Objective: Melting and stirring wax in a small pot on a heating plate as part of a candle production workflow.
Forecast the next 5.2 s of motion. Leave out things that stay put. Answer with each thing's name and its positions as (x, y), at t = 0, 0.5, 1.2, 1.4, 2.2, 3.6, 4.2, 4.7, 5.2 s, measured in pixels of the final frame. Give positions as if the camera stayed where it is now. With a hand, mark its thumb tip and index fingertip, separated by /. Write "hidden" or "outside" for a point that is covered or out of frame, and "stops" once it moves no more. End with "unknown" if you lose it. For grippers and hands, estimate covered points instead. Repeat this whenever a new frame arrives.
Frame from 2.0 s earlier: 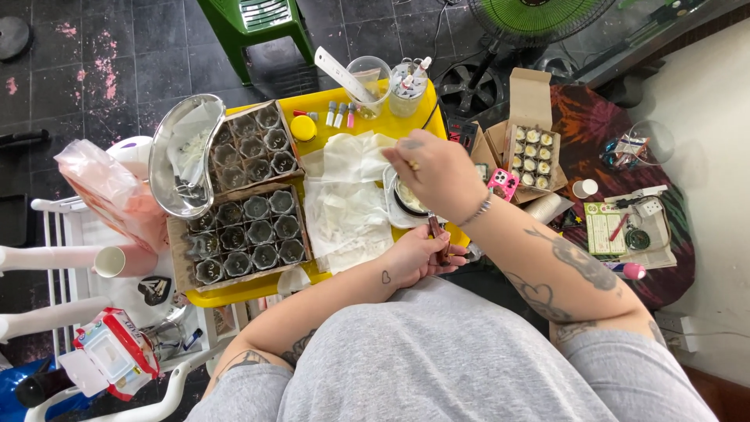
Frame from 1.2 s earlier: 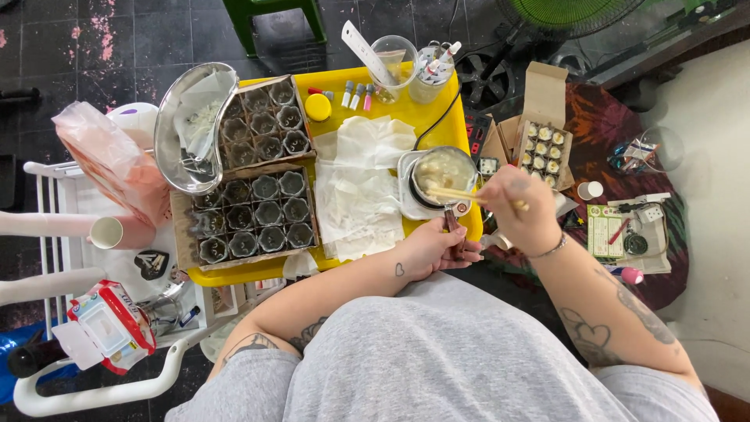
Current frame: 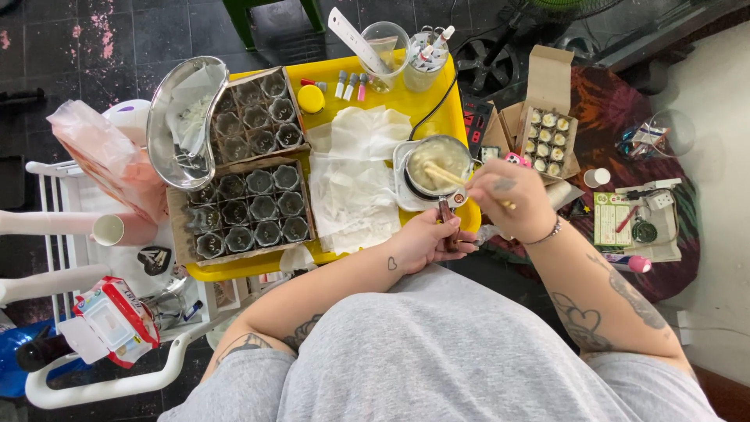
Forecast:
pair of wooden chopsticks: (469, 186) (484, 184) (514, 149) (521, 162) (496, 179) (492, 161) stops
right hand: (473, 181)/(477, 188) (486, 176)/(489, 183) (538, 123)/(525, 149) (555, 132)/(534, 159) (501, 163)/(498, 176) (492, 134)/(497, 161) (500, 133)/(501, 162) (496, 138)/(499, 158) (496, 137)/(499, 164)

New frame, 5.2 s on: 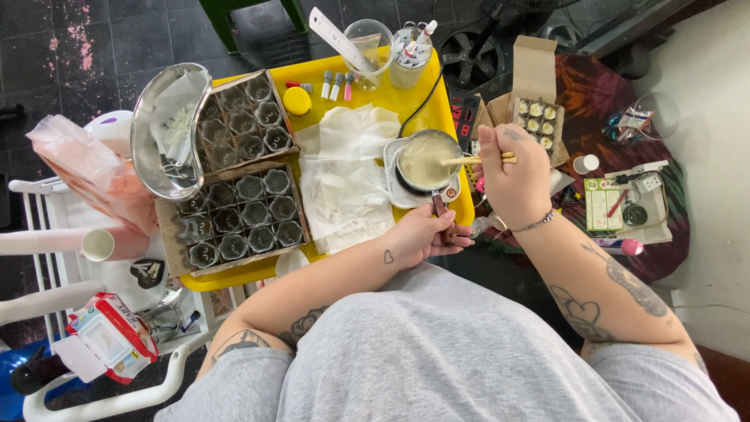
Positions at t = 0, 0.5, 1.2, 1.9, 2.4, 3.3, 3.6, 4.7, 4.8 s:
pair of wooden chopsticks: (478, 159) (464, 165) (480, 142) (416, 170) (475, 152) (451, 165) (487, 149) stops
left hand: (450, 212)/(458, 210) (448, 211)/(456, 212) (433, 215)/(436, 220) (431, 215)/(433, 220) (434, 213)/(436, 218) (438, 211)/(440, 214) stops
right hand: (479, 131)/(484, 159) (462, 136)/(471, 153) (491, 107)/(488, 138) (393, 148)/(404, 154) (484, 129)/(481, 154) (442, 152)/(455, 160) (490, 129)/(492, 146) (490, 117)/(481, 142) (501, 112)/(489, 138)

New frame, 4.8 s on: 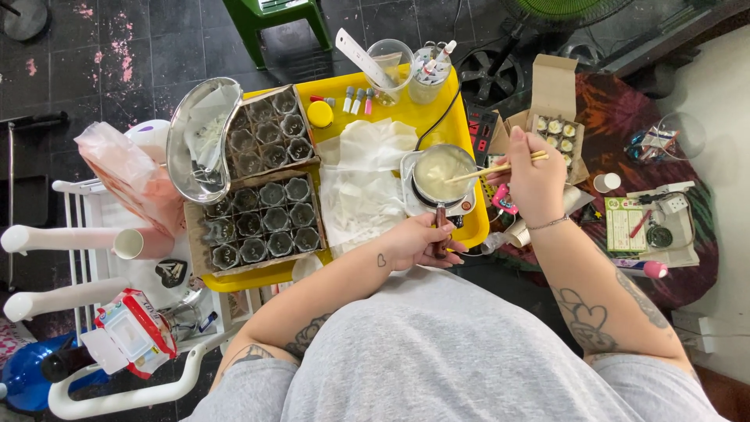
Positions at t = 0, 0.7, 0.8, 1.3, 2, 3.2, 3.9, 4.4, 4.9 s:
pair of wooden chopsticks: (496, 169) (503, 194) (499, 192) (506, 184) (510, 184) (494, 172) (496, 148) (484, 145) (505, 158)
right hand: (515, 133)/(502, 158) (504, 190)/(503, 193) (497, 190)/(495, 195) (559, 165)/(533, 182) (569, 167)/(546, 187) (498, 148)/(499, 168) (493, 123)/(497, 148) (482, 125)/(485, 142) (514, 121)/(510, 149)

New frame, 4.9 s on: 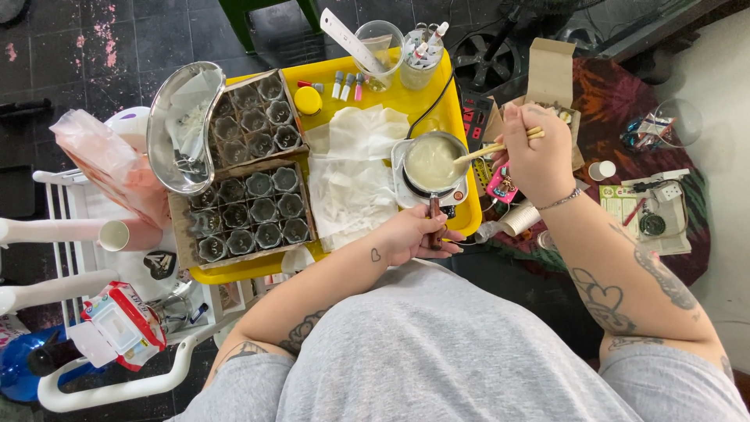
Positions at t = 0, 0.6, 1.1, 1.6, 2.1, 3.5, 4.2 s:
pair of wooden chopsticks: (498, 147) (495, 136) (481, 148) (492, 165) (492, 171) (469, 194) (518, 209)
right hand: (507, 108)/(503, 137) (495, 103)/(497, 134) (488, 121)/(487, 145) (504, 133)/(497, 163) (518, 161)/(513, 185) (493, 237)/(469, 223) (531, 236)/(526, 225)

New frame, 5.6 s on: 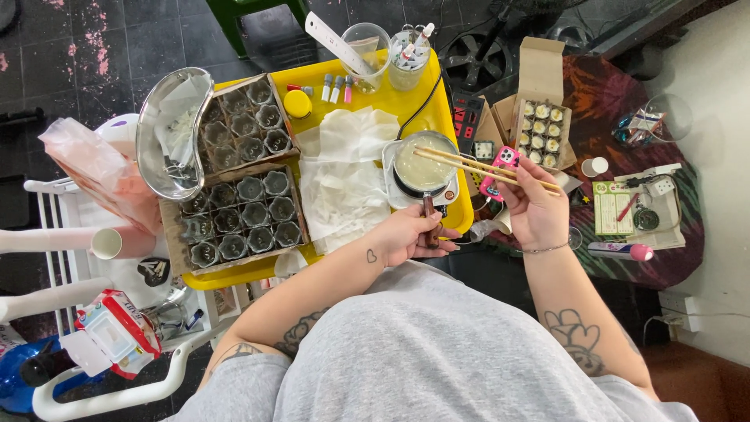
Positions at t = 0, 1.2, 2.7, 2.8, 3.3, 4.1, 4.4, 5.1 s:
pair of wooden chopsticks: (487, 169) (492, 175) (508, 173) (501, 178) (531, 179) (496, 172) stops
right hand: (525, 171)/(521, 160) (525, 186)/(529, 185) (546, 179)/(549, 180) (537, 178)/(538, 176) (570, 174)/(569, 166) (532, 171)/(532, 162) stops

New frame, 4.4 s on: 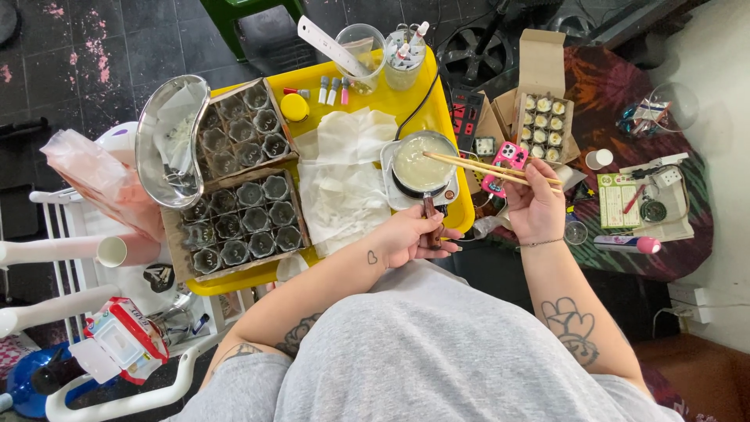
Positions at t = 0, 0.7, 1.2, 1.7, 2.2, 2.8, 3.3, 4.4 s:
pair of wooden chopsticks: (493, 171) (491, 173) (543, 171) (530, 166) (546, 162) (503, 213) (494, 213) (514, 184)
right hand: (532, 169)/(533, 161) (529, 169)/(530, 162) (616, 142)/(589, 162) (584, 137)/(565, 159) (612, 138)/(588, 157) (509, 230)/(516, 223) (510, 229)/(511, 229) (550, 209)/(537, 203)

